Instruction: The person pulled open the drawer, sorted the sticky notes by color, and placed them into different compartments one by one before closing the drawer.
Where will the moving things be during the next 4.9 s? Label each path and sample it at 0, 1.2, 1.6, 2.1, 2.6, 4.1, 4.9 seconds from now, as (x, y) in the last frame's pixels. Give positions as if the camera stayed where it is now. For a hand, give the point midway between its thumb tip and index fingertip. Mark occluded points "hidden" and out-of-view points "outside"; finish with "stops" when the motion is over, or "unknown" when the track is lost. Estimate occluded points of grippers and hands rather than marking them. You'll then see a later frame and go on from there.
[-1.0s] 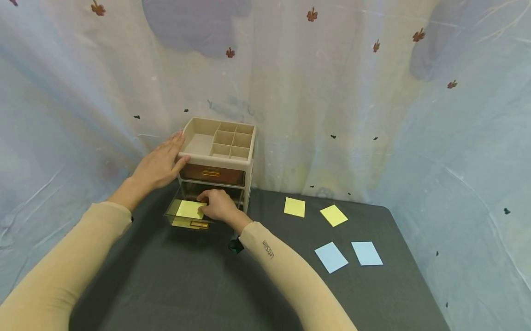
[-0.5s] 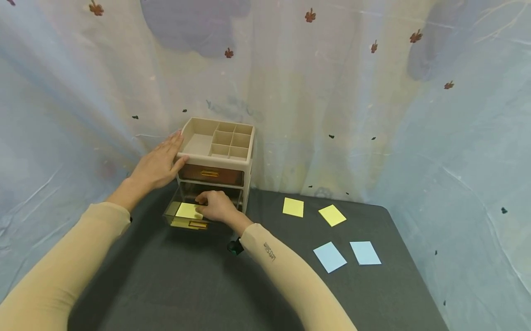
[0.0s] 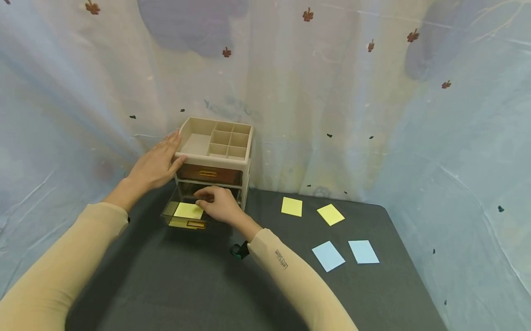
right hand: (191, 199) (247, 198) (271, 201) (286, 204) (291, 205) (292, 209) (298, 207)

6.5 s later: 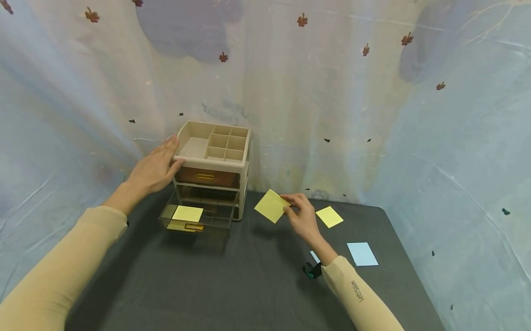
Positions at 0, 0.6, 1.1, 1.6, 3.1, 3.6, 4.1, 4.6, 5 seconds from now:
yellow sticky note pad: (272, 206) (255, 201) (239, 196) (222, 200) (213, 211) (211, 216) stops
right hand: (279, 202) (262, 197) (246, 192) (227, 193) (215, 203) (211, 210) (209, 212) (213, 209) (214, 206)

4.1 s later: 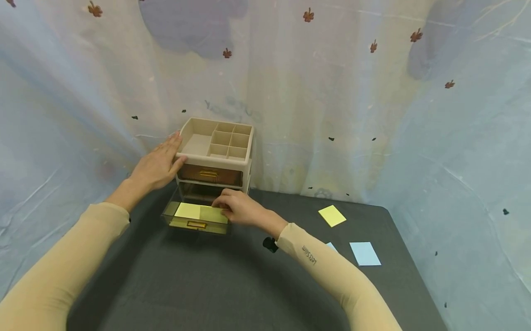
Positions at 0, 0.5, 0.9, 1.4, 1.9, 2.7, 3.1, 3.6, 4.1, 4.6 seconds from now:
right hand: (212, 210) (215, 207) (217, 204) (216, 205) (220, 200) (255, 192) (275, 196) (298, 203) (320, 207) (330, 208)

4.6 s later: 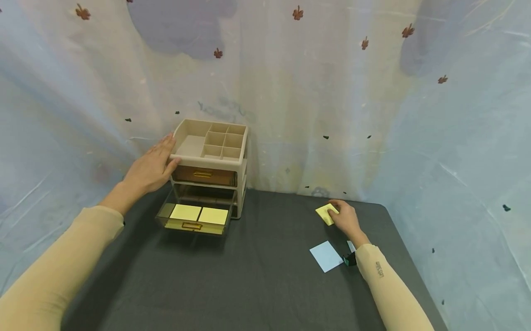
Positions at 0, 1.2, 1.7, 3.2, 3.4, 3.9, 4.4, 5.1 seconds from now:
yellow sticky note pad: (327, 213) (328, 213) (330, 214) (326, 214) (324, 212) (318, 208) (307, 203) (277, 203)
right hand: (327, 207) (331, 214) (332, 213) (335, 210) (333, 209) (328, 205) (316, 200) (286, 198)

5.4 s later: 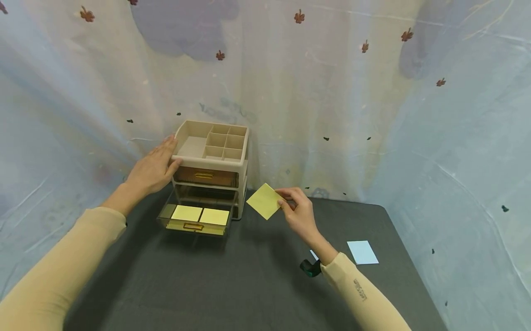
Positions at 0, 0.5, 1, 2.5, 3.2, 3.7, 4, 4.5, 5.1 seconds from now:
yellow sticky note pad: (265, 201) (242, 203) (221, 203) (198, 214) (201, 212) stops
right hand: (274, 197) (250, 198) (230, 197) (198, 210) (202, 208) stops

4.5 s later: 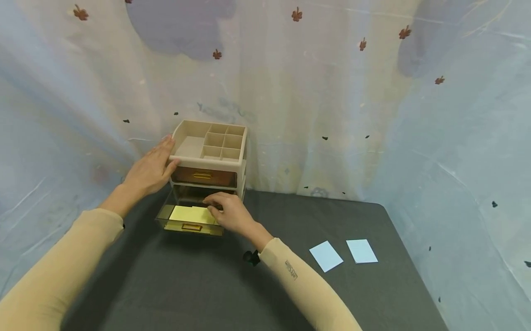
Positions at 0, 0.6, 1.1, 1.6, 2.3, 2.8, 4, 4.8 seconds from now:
translucent smoky drawer with gold handle: (196, 216) (196, 216) (196, 216) (196, 216) (196, 217) (196, 217) (199, 206) (203, 200)
right hand: (201, 206) (202, 209) (189, 228) (182, 241) (185, 233) (186, 232) (190, 220) (195, 209)

